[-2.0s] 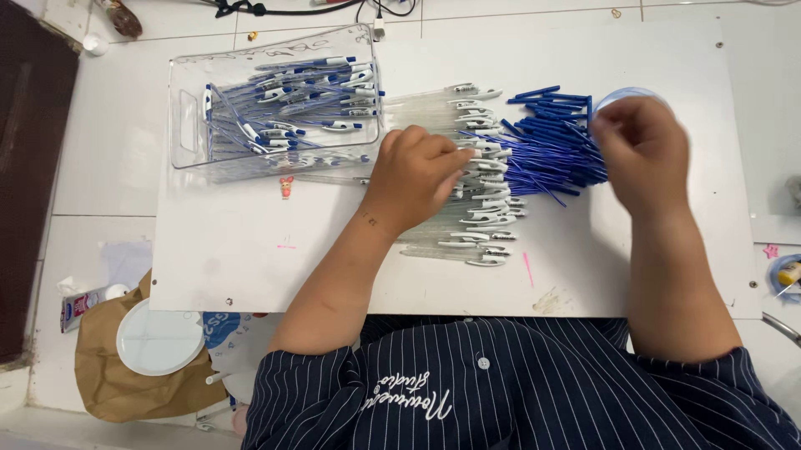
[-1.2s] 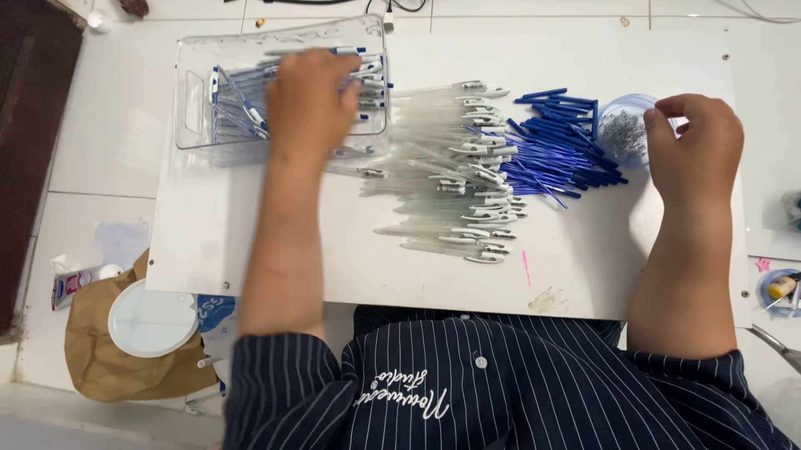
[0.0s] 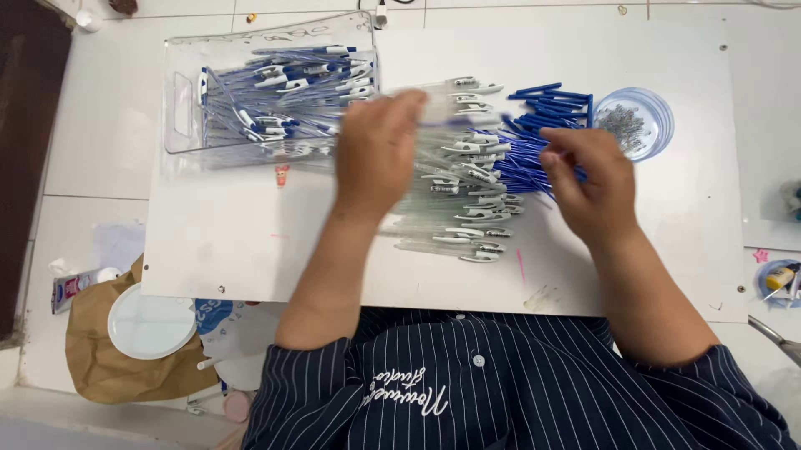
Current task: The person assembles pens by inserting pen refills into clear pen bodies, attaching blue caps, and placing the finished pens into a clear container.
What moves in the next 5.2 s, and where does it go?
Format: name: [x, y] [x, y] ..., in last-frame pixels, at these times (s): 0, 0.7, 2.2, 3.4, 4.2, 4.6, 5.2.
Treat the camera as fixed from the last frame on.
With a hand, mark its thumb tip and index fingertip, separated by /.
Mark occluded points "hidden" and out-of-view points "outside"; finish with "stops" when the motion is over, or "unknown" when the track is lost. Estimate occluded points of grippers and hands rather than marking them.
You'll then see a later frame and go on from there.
clear pen with white clip: [432, 121] [493, 150] [467, 143] [501, 160] [516, 170] [509, 164] [467, 154]
left hand: [410, 110]/[424, 98] [475, 158]/[478, 143] [438, 134]/[463, 136] [477, 156]/[482, 157] [484, 171]/[497, 168] [476, 167]/[491, 162] [436, 154]/[464, 142]
right hand: [547, 151]/[547, 136] [556, 145]/[548, 136] [571, 132]/[560, 131] [541, 159]/[529, 161] [505, 177]/[507, 166] [519, 170]/[525, 160] [618, 110]/[616, 115]

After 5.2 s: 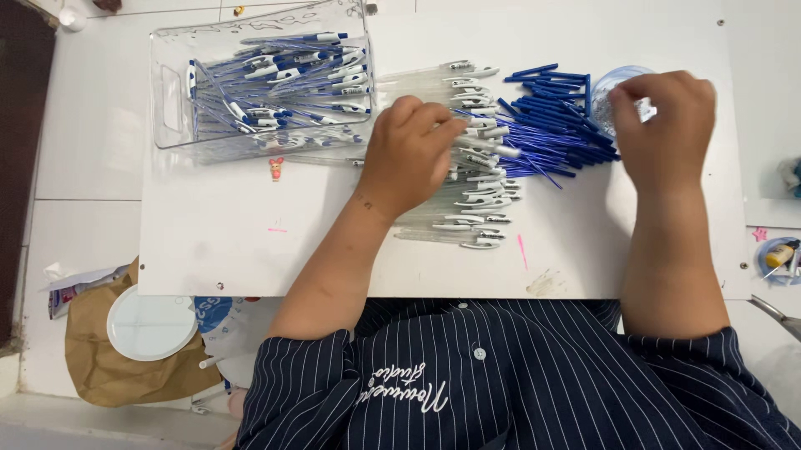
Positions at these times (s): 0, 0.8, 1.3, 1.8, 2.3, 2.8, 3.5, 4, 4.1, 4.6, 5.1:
clear pen with white clip: hidden hidden [292, 50] [489, 137] [488, 151] [446, 116] [472, 138] [471, 139] [475, 143] [462, 126] [468, 151]
blue pen refill with plunger: hidden hidden hidden hidden hidden [589, 92] [548, 120] hidden hidden hidden hidden
left hand: [434, 141]/[463, 128] [304, 80]/[313, 61] [291, 66]/[290, 86] [478, 148]/[491, 131] [473, 153]/[486, 145] [419, 126]/[444, 116] [453, 144]/[461, 145] [452, 141]/[462, 142] [459, 146]/[470, 148] [450, 128]/[455, 125] [446, 124]/[472, 125]
right hand: [617, 91]/[616, 96] [647, 90]/[637, 92] [641, 84]/[636, 87] [557, 132]/[555, 113] [541, 138]/[541, 156] [655, 82]/[637, 92] [595, 104]/[581, 117] [573, 117]/[571, 100] [545, 143]/[544, 118] [586, 125]/[583, 114] [512, 168]/[496, 151]

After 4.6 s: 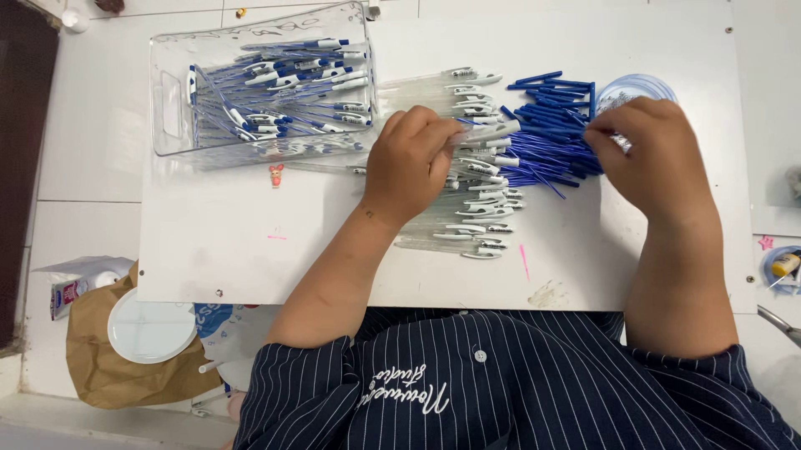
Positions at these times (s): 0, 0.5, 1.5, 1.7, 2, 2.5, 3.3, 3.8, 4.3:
clear pen with white clip: [466, 135] [472, 161] [476, 155] [475, 155] [476, 151] [461, 139] hidden hidden hidden
left hand: [453, 137]/[459, 135] [449, 133]/[475, 135] [465, 137]/[478, 145] [466, 138]/[480, 144] [462, 138]/[483, 142] [443, 150]/[449, 156] [312, 98]/[318, 79] [313, 96]/[294, 103] [322, 68]/[338, 42]
right hand: [592, 134]/[589, 123] [516, 179]/[500, 161] [522, 169]/[516, 164] [523, 170]/[516, 165] [519, 170]/[509, 164] [652, 108]/[644, 111] [631, 111]/[634, 107] [619, 115]/[617, 112] [628, 102]/[625, 96]

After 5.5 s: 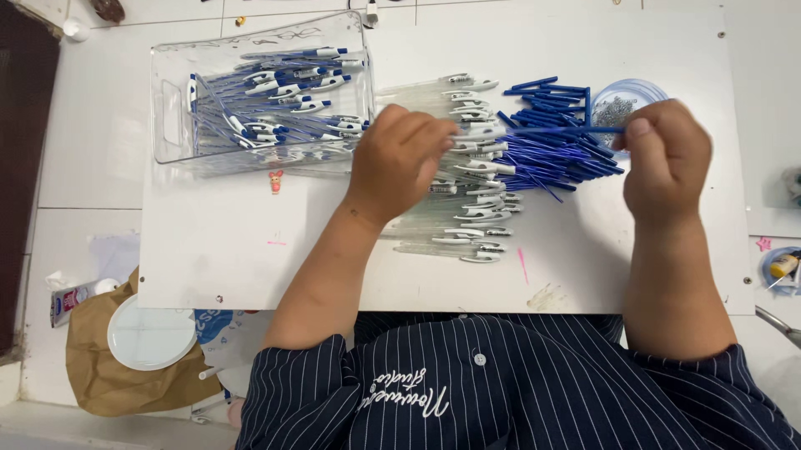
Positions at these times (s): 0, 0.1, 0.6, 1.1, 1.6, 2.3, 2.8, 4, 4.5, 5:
clear pen with white clip: [451, 138] [450, 133] [444, 131] [453, 138] [446, 131] [476, 156] [468, 153] hidden hidden hidden
blue pen refill with plunger: [563, 130] [572, 121] [582, 114] [540, 131] [557, 122] hidden hidden hidden hidden hidden
left hand: [445, 137]/[453, 136] [442, 133]/[451, 130] [438, 134]/[443, 129] [445, 142]/[452, 135] [441, 136]/[448, 127] [468, 149]/[485, 152] [464, 147]/[484, 156] [315, 97]/[321, 68] [345, 122]/[343, 115] [441, 141]/[465, 101]
right hand: [639, 131]/[622, 142] [642, 123]/[624, 133] [641, 121]/[626, 123] [582, 132]/[573, 125] [607, 122]/[600, 125] [555, 146]/[527, 153] [517, 166]/[506, 188] [650, 91]/[644, 95] [617, 108]/[617, 110] [578, 129]/[573, 121]

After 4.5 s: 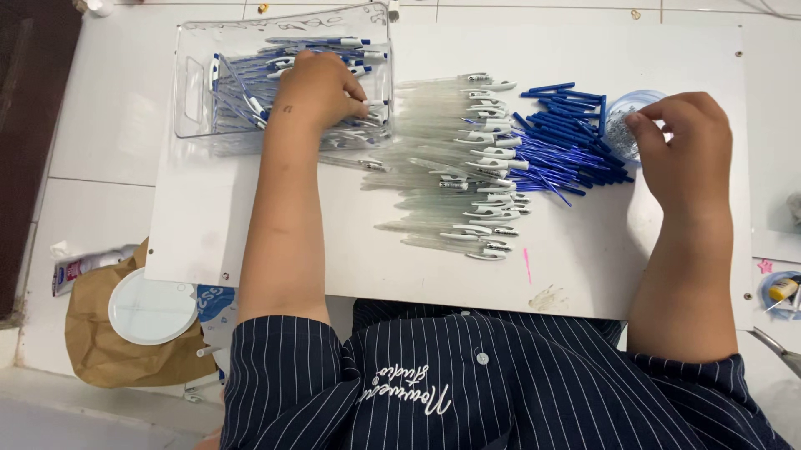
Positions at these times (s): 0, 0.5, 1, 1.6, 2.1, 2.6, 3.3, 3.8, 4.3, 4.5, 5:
clear pen with white clip: hidden [468, 115] [508, 167] [475, 131] [480, 131] [480, 147] [500, 155] [489, 141] [507, 165] [483, 143] [467, 123]
left hand: [365, 113]/[363, 107] [461, 137]/[488, 100] [482, 176]/[525, 157] [446, 148]/[484, 128] [453, 150]/[494, 135] [488, 145]/[514, 158] [493, 162]/[514, 146] [482, 146]/[490, 140] [501, 167]/[512, 158] [475, 154]/[490, 139] [466, 139]/[478, 117]
right hand: [635, 119]/[635, 120] [597, 135]/[592, 127] [566, 153]/[558, 160] [664, 119]/[652, 138] [613, 123]/[605, 138] [531, 165]/[520, 194] [553, 164]/[554, 177] [574, 154]/[575, 156] [535, 170]/[536, 169] [604, 135]/[603, 141] [655, 123]/[657, 131]

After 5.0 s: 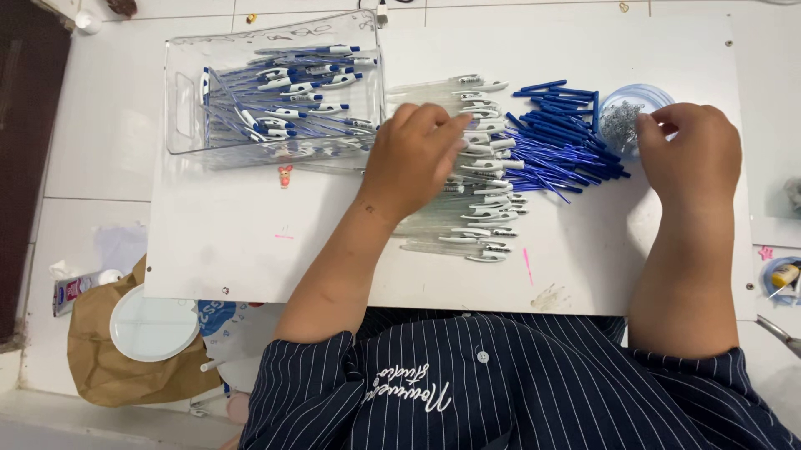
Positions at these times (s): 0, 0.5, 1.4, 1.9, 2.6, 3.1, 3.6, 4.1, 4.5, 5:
clear pen with white clip: hidden hidden [473, 158] [500, 176] [499, 154] [475, 135] [485, 148] [480, 144] [445, 105] [449, 109]
left hand: [457, 142]/[468, 120] [316, 100]/[320, 77] [503, 171]/[523, 101] [503, 186]/[536, 131] [469, 160]/[496, 149] [459, 144]/[474, 134] [479, 132]/[493, 144] [475, 126]/[489, 139] [410, 115]/[451, 99] [424, 113]/[455, 95]
right hand: [645, 117]/[648, 125] [653, 115]/[652, 120] [551, 165]/[553, 146] [542, 171]/[538, 161] [591, 151]/[581, 171] [594, 143]/[600, 165] [529, 170]/[522, 174] [522, 180]/[517, 172] [572, 150]/[566, 145] [584, 146]/[580, 138]

